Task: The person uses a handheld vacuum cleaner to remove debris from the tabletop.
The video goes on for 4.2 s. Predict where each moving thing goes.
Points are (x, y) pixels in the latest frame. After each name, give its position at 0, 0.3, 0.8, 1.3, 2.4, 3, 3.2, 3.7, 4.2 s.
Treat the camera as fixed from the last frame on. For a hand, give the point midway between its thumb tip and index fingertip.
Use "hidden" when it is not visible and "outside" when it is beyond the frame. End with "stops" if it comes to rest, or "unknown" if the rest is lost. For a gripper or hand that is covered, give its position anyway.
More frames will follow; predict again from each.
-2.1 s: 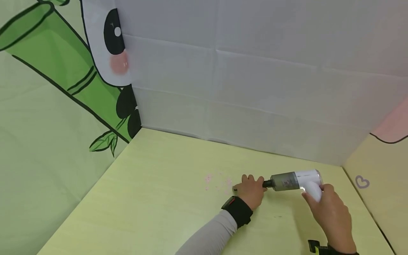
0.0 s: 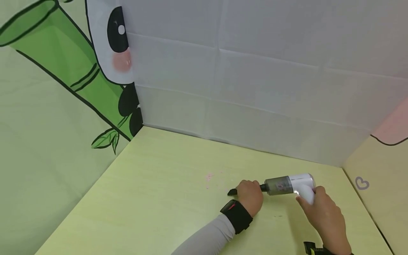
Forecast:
white handheld vacuum cleaner: (289, 185) (285, 183) (282, 179) (278, 175) (271, 168) (280, 166) (277, 161) (271, 153) hidden
left hand: (248, 193) (245, 190) (241, 184) (239, 179) (234, 171) (242, 169) (242, 164) (240, 160) unknown
right hand: (299, 195) (294, 194) (291, 191) (286, 188) (278, 179) (286, 178) (284, 172) (279, 163) unknown

